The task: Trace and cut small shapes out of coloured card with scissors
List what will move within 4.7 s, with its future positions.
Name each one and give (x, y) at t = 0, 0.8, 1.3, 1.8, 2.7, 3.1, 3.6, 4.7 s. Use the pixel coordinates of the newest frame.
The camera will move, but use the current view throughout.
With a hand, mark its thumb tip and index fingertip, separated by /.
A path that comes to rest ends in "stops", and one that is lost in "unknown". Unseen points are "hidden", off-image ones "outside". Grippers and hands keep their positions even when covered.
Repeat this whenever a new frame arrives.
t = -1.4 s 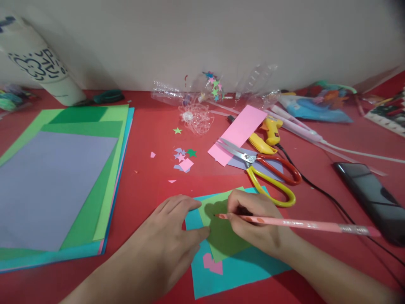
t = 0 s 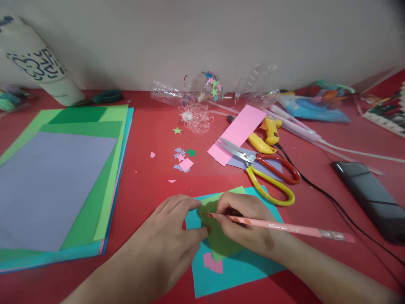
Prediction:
pink pencil: (279, 226) (275, 227) (284, 229) (295, 226) (300, 226) (301, 226) (296, 237) (290, 239)
right hand: (220, 215)/(227, 224) (216, 214)/(223, 224) (222, 211)/(228, 220) (229, 208)/(238, 216) (233, 208)/(240, 216) (232, 207)/(240, 215) (227, 216)/(235, 225) (224, 220)/(232, 230)

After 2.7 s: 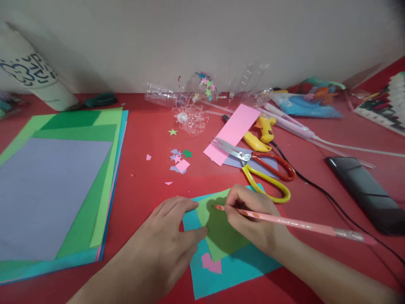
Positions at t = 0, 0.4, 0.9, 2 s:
pink pencil: (294, 223) (295, 223) (291, 233) (285, 236)
right hand: (229, 207)/(237, 215) (229, 207)/(236, 214) (224, 216)/(232, 225) (221, 220)/(229, 230)

